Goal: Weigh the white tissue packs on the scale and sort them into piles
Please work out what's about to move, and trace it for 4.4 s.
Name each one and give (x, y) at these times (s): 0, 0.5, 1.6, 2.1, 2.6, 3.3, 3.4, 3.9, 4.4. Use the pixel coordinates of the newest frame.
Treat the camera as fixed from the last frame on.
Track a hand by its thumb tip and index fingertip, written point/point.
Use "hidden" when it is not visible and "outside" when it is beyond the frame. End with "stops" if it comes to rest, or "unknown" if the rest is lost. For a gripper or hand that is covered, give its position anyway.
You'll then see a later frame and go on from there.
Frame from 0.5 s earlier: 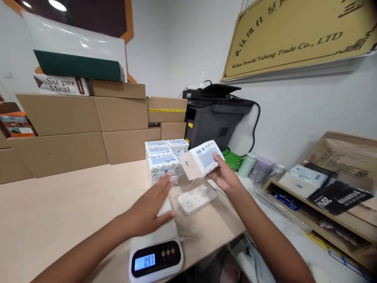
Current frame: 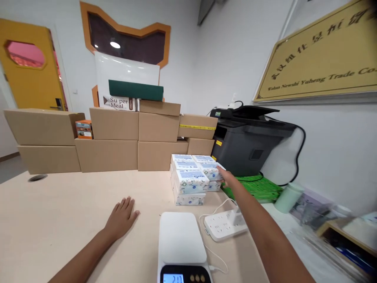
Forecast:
white floral tissue pack: (192, 181) (192, 181) (196, 204) (188, 217) (188, 218) (188, 218) (188, 218) (188, 218) (184, 218)
left hand: (135, 212)/(131, 201) (136, 207)/(133, 198) (170, 204)/(169, 185) (161, 211)/(170, 201) (155, 210)/(160, 199) (159, 218)/(159, 206) stops
right hand: (213, 166)/(215, 169) (220, 158)/(232, 158) (235, 234)/(213, 202) unknown

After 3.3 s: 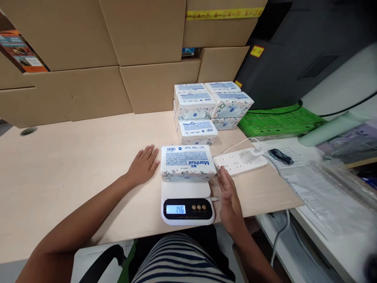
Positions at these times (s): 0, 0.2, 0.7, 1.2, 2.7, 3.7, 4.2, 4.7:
white floral tissue pack: (187, 163) (187, 163) (187, 163) (183, 164) (66, 138) (55, 124) stops
white floral tissue pack: (197, 132) (197, 132) (197, 132) (197, 132) (197, 132) (197, 132) (196, 132) (189, 168)
right hand: (223, 192)/(221, 168) (225, 194)/(221, 171) (226, 195)/(223, 174) (200, 170)/(206, 150) (72, 150)/(62, 141) (219, 109)/(221, 107) (192, 123)/(188, 126) (210, 173)/(208, 147)

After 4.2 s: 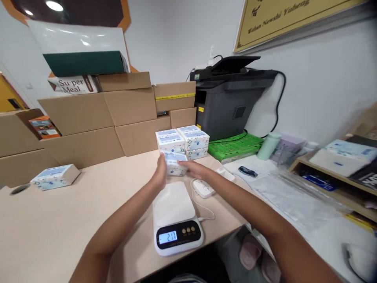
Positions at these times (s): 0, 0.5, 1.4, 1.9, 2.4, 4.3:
white floral tissue pack: (176, 164) (172, 190) (172, 192) (175, 192) (175, 192) (170, 185)
right hand: (173, 158)/(172, 160) (188, 192)/(188, 174) (189, 175)/(181, 169) (199, 169)/(188, 165) (198, 168)/(189, 166) (183, 177)/(184, 163)

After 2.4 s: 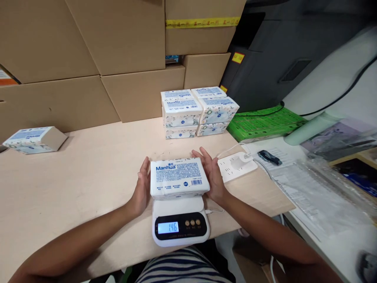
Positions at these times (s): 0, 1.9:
left hand: (138, 169)/(148, 156) (132, 186)/(138, 158)
right hand: (216, 154)/(198, 144) (198, 172)/(195, 144)

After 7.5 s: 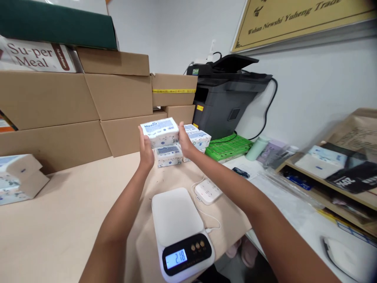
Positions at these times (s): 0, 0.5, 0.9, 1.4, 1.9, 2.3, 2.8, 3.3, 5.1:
white floral tissue pack: (161, 132) (182, 202) (181, 204) (185, 207) (184, 204) (184, 204) (184, 204) (184, 204) (191, 200)

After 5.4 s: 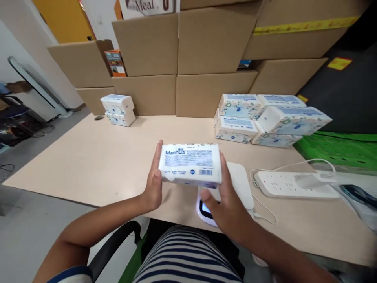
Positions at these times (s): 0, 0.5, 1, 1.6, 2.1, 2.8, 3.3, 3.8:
white floral tissue pack: (117, 104) (117, 104) (117, 104) (117, 104) (117, 104) (119, 111) (118, 110) (110, 108)
white floral tissue pack: (190, 164) (88, 142) (85, 139) (102, 134) (109, 130) (106, 130) stops
left hand: (155, 170)/(159, 143) (64, 141)/(61, 129) (103, 151)/(101, 147) (105, 152)/(106, 151) (103, 152)/(106, 151) (103, 151)/(106, 151) (103, 152)/(105, 151) (100, 150)/(103, 152)
right hand: (200, 190)/(220, 152) (112, 160)/(108, 133) (91, 145)/(89, 132) (99, 140)/(101, 133) (107, 136)/(109, 130) (118, 107)/(126, 103) (116, 115)/(123, 113) (116, 105)/(127, 98)

